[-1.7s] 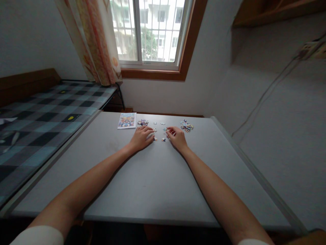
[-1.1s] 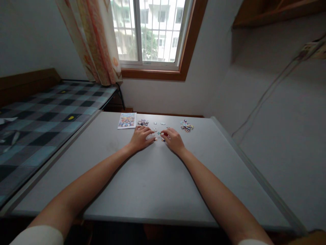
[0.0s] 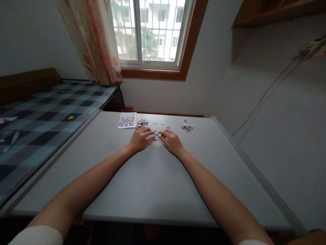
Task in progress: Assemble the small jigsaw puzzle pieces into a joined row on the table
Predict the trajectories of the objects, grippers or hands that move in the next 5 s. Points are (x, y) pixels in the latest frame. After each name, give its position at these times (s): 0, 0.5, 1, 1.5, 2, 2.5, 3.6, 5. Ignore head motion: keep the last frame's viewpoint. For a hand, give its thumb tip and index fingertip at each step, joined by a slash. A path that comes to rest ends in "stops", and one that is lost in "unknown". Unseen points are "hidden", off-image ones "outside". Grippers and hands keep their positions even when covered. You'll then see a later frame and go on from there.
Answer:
blue-green jigsaw piece: (157, 136) (156, 136) (157, 136) (156, 136) (157, 136) (157, 136) (157, 136) (169, 128)
right hand: (159, 137)/(157, 135) (159, 137)/(156, 135) (159, 137)/(156, 135) (159, 137)/(157, 136) (159, 137)/(157, 136) (159, 137)/(157, 136) (158, 138)/(157, 136) (171, 127)/(172, 128)

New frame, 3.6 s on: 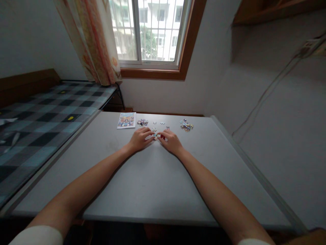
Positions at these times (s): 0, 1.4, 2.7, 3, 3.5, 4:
blue-green jigsaw piece: (156, 136) (169, 128) (172, 128) (172, 127) (170, 128) (168, 129)
left hand: (155, 138)/(154, 136) (153, 136)/(155, 136) (146, 133)/(144, 143) (148, 132)/(145, 141) (149, 133)/(146, 142) (150, 133)/(146, 142)
right hand: (158, 138)/(157, 136) (170, 126)/(172, 128) (174, 127)/(172, 126) (174, 127)/(173, 126) (172, 128)/(170, 128) (171, 130)/(169, 129)

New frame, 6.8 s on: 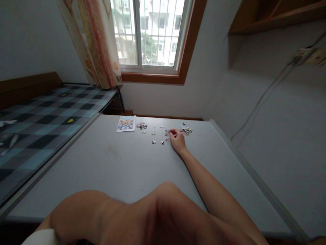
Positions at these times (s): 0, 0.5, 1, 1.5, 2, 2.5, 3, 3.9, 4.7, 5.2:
right hand: (170, 133)/(168, 133) (170, 133)/(168, 133) (171, 133)/(169, 132) (171, 132)/(168, 131) (171, 133)/(167, 132) (171, 133)/(167, 132) (170, 133)/(167, 132) (170, 131)/(168, 130) (173, 130)/(168, 126) (173, 131)/(170, 123)

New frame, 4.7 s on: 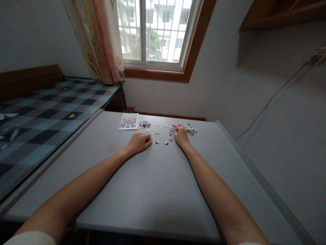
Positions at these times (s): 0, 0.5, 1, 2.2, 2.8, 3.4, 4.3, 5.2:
left hand: (151, 139)/(147, 143) (151, 139)/(147, 144) (151, 139)/(147, 144) (151, 140)/(147, 144) (151, 140)/(147, 144) (151, 140)/(147, 144) (144, 132)/(145, 127) (147, 135)/(146, 133)

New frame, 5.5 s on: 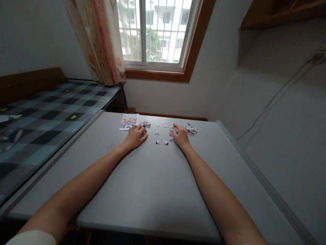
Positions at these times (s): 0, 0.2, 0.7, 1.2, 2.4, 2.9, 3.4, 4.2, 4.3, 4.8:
pale multicolored jigsaw piece: (146, 132) (146, 132) (146, 133) (150, 134) (154, 135) (173, 127) stops
left hand: (147, 135)/(146, 133) (147, 135)/(146, 133) (146, 136)/(145, 135) (149, 136)/(149, 136) (154, 137)/(152, 135) stops
right hand: (175, 130)/(172, 125) (175, 130)/(172, 125) (176, 130)/(173, 123) (158, 135)/(153, 129) (155, 137)/(154, 137) (172, 126)/(173, 127) stops

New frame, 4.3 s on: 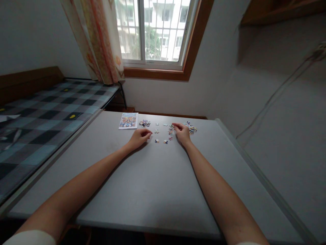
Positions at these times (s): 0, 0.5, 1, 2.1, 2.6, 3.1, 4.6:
right hand: (174, 126)/(171, 125) (173, 126)/(173, 125) (172, 128)/(171, 127) (169, 131)/(172, 131) (170, 131)/(172, 130) (171, 131)/(170, 128) (174, 124)/(176, 123)

